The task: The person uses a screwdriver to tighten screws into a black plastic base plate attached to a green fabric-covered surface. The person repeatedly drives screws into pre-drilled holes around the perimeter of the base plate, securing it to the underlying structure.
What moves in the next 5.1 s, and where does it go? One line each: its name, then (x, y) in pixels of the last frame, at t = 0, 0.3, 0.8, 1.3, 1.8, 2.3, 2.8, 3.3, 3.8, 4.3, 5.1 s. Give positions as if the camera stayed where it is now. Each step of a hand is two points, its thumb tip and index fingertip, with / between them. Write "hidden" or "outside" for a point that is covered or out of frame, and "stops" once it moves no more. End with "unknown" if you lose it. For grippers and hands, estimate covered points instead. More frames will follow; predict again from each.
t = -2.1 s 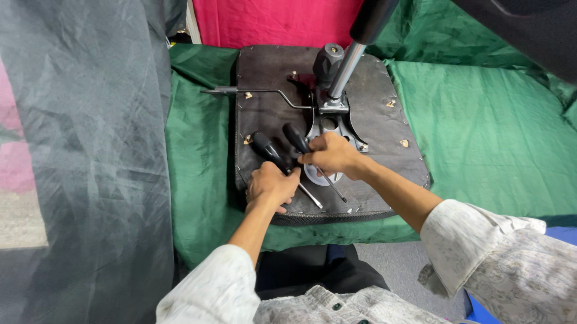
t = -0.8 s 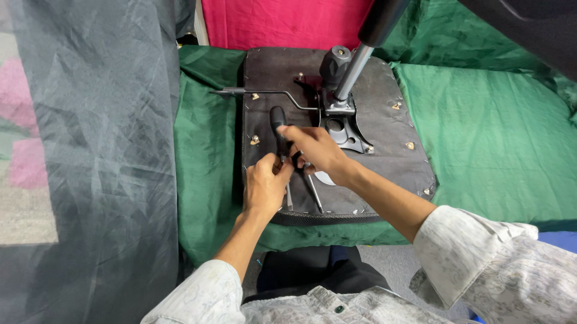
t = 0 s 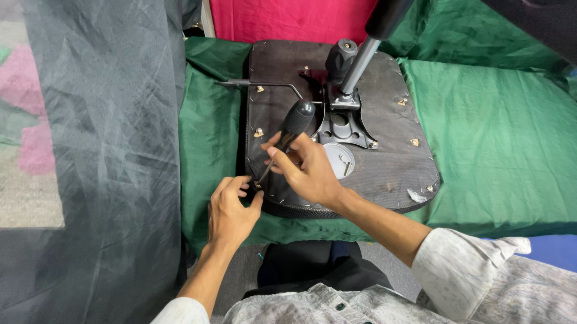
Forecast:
large black-handled flat screwdriver: (283, 144) (277, 145) (263, 151) (259, 150) (261, 143) (291, 154) (296, 153) stops
black-handled screwdriver: (299, 138) (299, 138) (299, 138) (299, 138) (299, 138) (299, 138) (299, 138) (317, 155) (312, 130) (286, 77) (278, 81)
left hand: (260, 193)/(250, 178) (262, 183)/(252, 182) (264, 186)/(253, 186) (263, 186)/(255, 185) (265, 189)/(256, 187) (287, 167)/(280, 174) (284, 156)/(284, 150) (276, 139)/(270, 135) (272, 140)/(265, 128) (275, 140)/(269, 134) (275, 135)/(270, 135)
right hand: (273, 152)/(273, 141) (267, 155)/(268, 143) (258, 167)/(256, 146) (252, 166)/(254, 158) (250, 158)/(259, 155) (282, 149)/(292, 146) (293, 145)/(302, 139) (307, 147)/(322, 128) (306, 116)/(315, 102) (294, 83)/(311, 57) (272, 101)/(281, 73)

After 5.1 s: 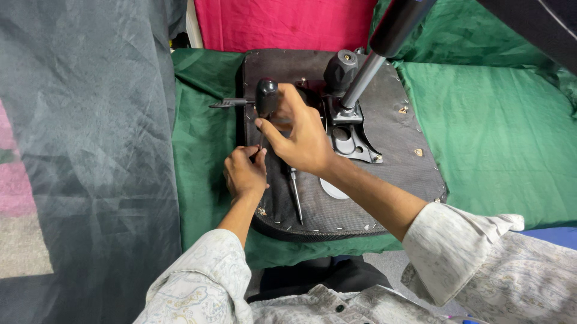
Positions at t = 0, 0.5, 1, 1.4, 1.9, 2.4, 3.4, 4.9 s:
large black-handled flat screwdriver: (292, 173) (292, 173) (292, 173) (292, 173) (292, 173) (292, 173) (294, 165) (281, 154)
black-handled screwdriver: (263, 119) (265, 116) (265, 115) (264, 115) (265, 118) (273, 123) (319, 148) (293, 148)
left hand: (265, 149)/(259, 150) (264, 150)/(257, 148) (262, 151)/(258, 148) (262, 152)/(257, 152) (261, 151)/(257, 153) (262, 151)/(257, 151) (304, 163)/(280, 152) (279, 143)/(280, 151)
right hand: (260, 122)/(266, 93) (263, 125)/(267, 104) (261, 124)/(266, 112) (257, 127)/(261, 112) (259, 130)/(258, 116) (255, 132)/(269, 126) (311, 148)/(313, 140) (284, 136)/(285, 139)

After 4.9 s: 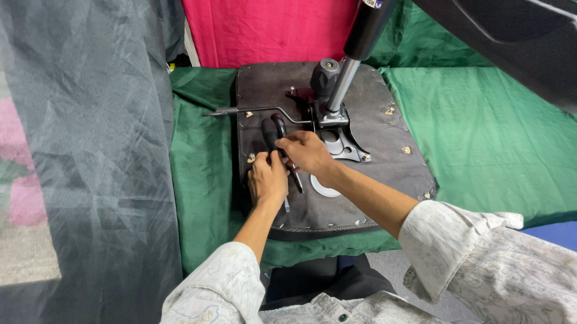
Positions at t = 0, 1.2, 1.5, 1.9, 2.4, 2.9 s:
large black-handled flat screwdriver: (277, 160) (268, 124) (268, 123) (269, 119) stops
black-handled screwdriver: (288, 153) (302, 174) stops
left hand: (275, 150)/(277, 157) (254, 168)/(244, 156) (253, 158)/(250, 153) (257, 159)/(253, 155) (258, 160)/(253, 160) (256, 157)/(251, 154)
right hand: (279, 143)/(281, 146) (268, 124)/(274, 114) (268, 124)/(272, 112) (265, 121)/(281, 106) (268, 118)/(278, 107) (265, 121)/(271, 110)

